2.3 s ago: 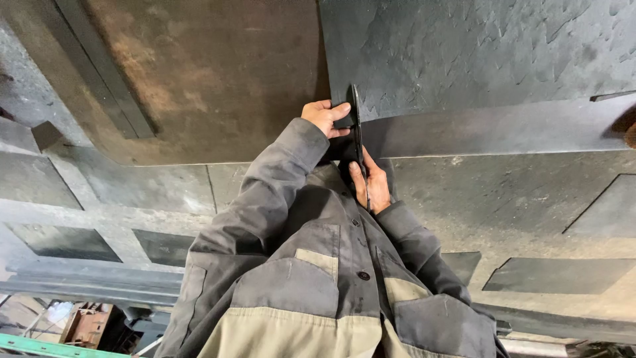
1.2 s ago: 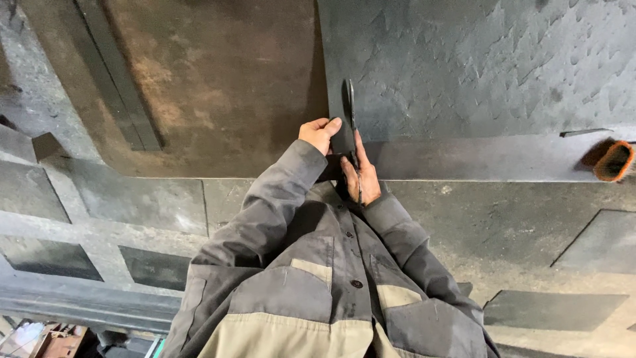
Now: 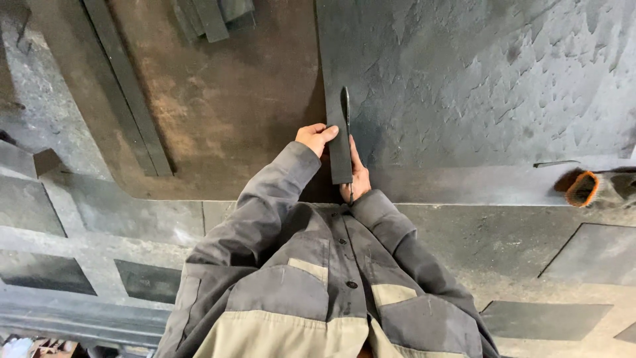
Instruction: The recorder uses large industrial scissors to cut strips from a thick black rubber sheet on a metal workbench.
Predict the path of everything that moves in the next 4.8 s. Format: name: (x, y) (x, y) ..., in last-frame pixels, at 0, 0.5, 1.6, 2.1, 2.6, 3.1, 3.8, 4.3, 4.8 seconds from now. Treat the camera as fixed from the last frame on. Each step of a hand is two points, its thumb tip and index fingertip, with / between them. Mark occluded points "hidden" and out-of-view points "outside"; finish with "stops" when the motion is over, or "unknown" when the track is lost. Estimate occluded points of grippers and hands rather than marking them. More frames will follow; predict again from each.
large metal scissors: (349, 139) (352, 139) (354, 79) (351, 71) (358, 45) (349, 35) (357, 3) (354, 17) outside
black rubber strip: (338, 134) (341, 122) (343, 78) (338, 66) (347, 48) (337, 44) (344, 29) (341, 43) (349, 40)
left hand: (335, 128)/(338, 132) (338, 104)/(340, 110) (338, 73)/(342, 80) (334, 60)/(337, 71) (341, 35)/(344, 47) (334, 21)/(339, 34) outside outside outside
right hand: (339, 163)/(353, 136) (345, 189)/(353, 137) (335, 116)/(355, 76) (337, 101)/(356, 70) (338, 83)/(357, 43) (335, 77)/(353, 39) (339, 37)/(356, 0) (339, 50)/(362, 15) (351, 16)/outside

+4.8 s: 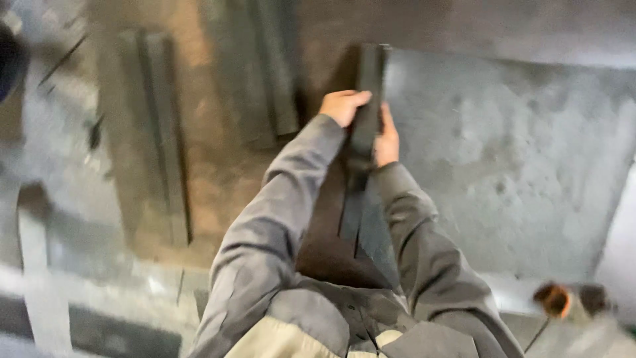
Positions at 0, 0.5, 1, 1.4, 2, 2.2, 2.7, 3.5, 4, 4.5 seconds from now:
large metal scissors: (382, 101) (396, 129) (314, 186) (250, 33) (266, 58) (260, 48) (207, 113) (418, 276) (366, 257) (368, 231)
black rubber strip: (364, 139) (355, 167) (282, 195) (238, 149) (236, 142) (231, 142) (202, 165) stops
left hand: (367, 94)/(369, 100) (353, 159)/(361, 156) (286, 257)/(290, 238) (247, 244)/(249, 237) (235, 238)/(226, 227) (233, 239)/(225, 228) (222, 245)/(205, 242) (342, 223)/(342, 220) (362, 153)/(365, 151) (360, 169)/(364, 167)
right hand: (372, 125)/(384, 101) (392, 151)/(382, 151) (280, 188)/(292, 146) (246, 85)/(269, 29) (247, 72)/(254, 33) (241, 60)/(249, 17) (199, 126)/(205, 92) (403, 279)/(413, 270) (361, 273)/(370, 247) (365, 243)/(371, 223)

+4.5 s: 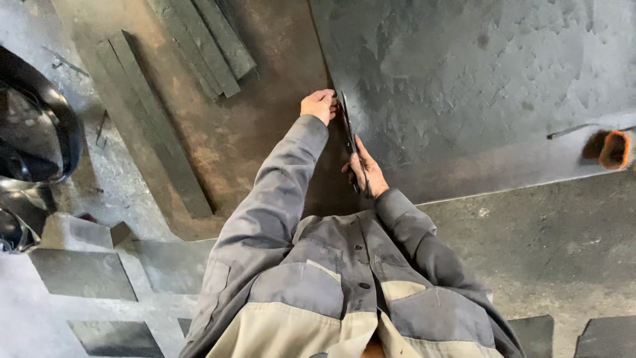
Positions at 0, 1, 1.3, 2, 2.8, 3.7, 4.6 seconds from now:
large metal scissors: (352, 144) (356, 141) (358, 129) (354, 136) (349, 112) (345, 86) (338, 57)
thin black rubber trimming: (335, 101) (345, 117) (349, 125) (342, 108) (341, 107) (336, 94) (332, 96)
left hand: (329, 93)/(335, 91) (346, 104)/(342, 106) (349, 115)/(349, 118) (345, 91)/(341, 93) (346, 93)/(343, 95) (339, 73)/(340, 76) (331, 71)/(331, 70)
right hand: (351, 156)/(355, 136) (355, 157)/(365, 136) (356, 145)/(362, 123) (351, 156)/(360, 133) (345, 134)/(358, 114) (339, 105)/(354, 81) (333, 72)/(349, 53)

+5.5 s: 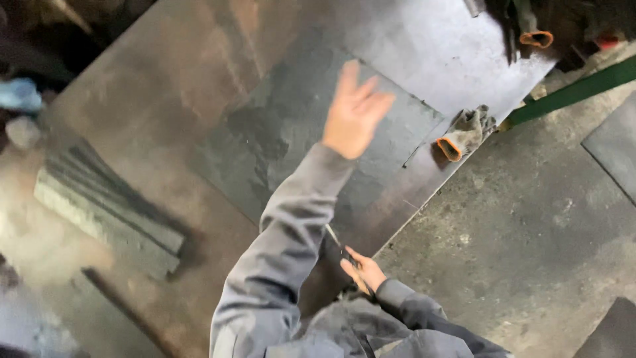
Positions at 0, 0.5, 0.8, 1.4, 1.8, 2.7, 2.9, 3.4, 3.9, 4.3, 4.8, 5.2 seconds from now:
large metal scissors: (346, 255) (356, 254) (351, 262) (340, 285) (333, 278) (322, 278) (324, 278) (325, 277) (312, 260) (309, 260) (306, 250) (299, 246)
large black rubber sheet: (303, 139) (303, 139) (305, 172) (327, 176) (346, 183) (363, 175) (367, 171) (376, 162) (378, 152) (380, 137) stops
black rubber strip: hidden hidden hidden hidden hidden hidden hidden (309, 261) (304, 257) (303, 255) (295, 248) (297, 247)
left hand: (386, 100)/(358, 66) (288, 268)/(284, 271) (297, 246)/(292, 250) (288, 252)/(291, 248) (301, 259)/(305, 256) (305, 258)/(308, 258) (307, 258)/(311, 257) (308, 258)/(311, 258) (303, 257)/(308, 258) (305, 258)/(309, 258) (286, 242)/(293, 245) (290, 242)/(295, 244)
right hand: (343, 265)/(343, 251) (353, 268)/(354, 254) (353, 276)/(354, 261) (347, 305)/(344, 283) (337, 298)/(336, 277) (324, 296)/(322, 273) (327, 294)/(324, 275) (327, 293)/(328, 275) (315, 280)/(313, 254) (315, 278)/(309, 253) (313, 273)/(308, 247) (304, 265)/(299, 243)

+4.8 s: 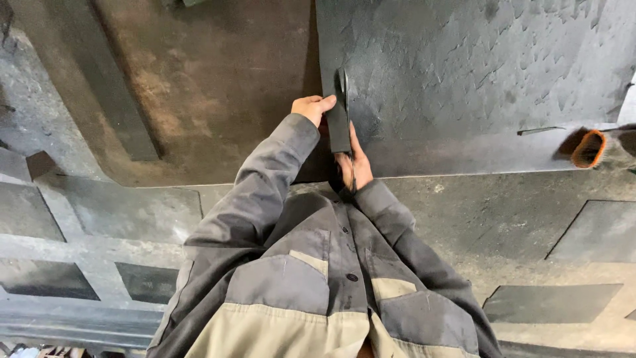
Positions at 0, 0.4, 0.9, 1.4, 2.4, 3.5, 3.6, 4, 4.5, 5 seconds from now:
large metal scissors: (348, 124) (347, 117) (347, 118) (351, 83) (352, 46) outside outside outside outside outside
black rubber strip: (336, 111) (336, 112) (336, 104) (341, 95) (340, 58) (339, 4) (339, 1) outside outside outside
left hand: (333, 98)/(335, 105) (334, 100)/(336, 106) (336, 77)/(338, 84) (338, 75)/(342, 81) (338, 33)/(340, 45) outside outside outside outside outside
right hand: (337, 153)/(351, 123) (337, 140)/(349, 113) (337, 143)/(350, 119) (342, 113)/(353, 85) (336, 83)/(352, 48) (334, 38)/outside (329, 37)/outside (330, 45)/(351, 3) outside (332, 7)/outside

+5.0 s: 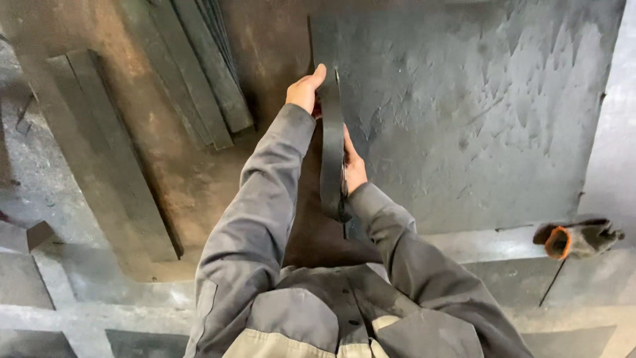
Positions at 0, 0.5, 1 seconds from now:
large metal scissors: (342, 123) (348, 93) (341, 109)
right hand: (329, 153)/(345, 122) (327, 127)/(343, 91) (332, 130)/(342, 103)

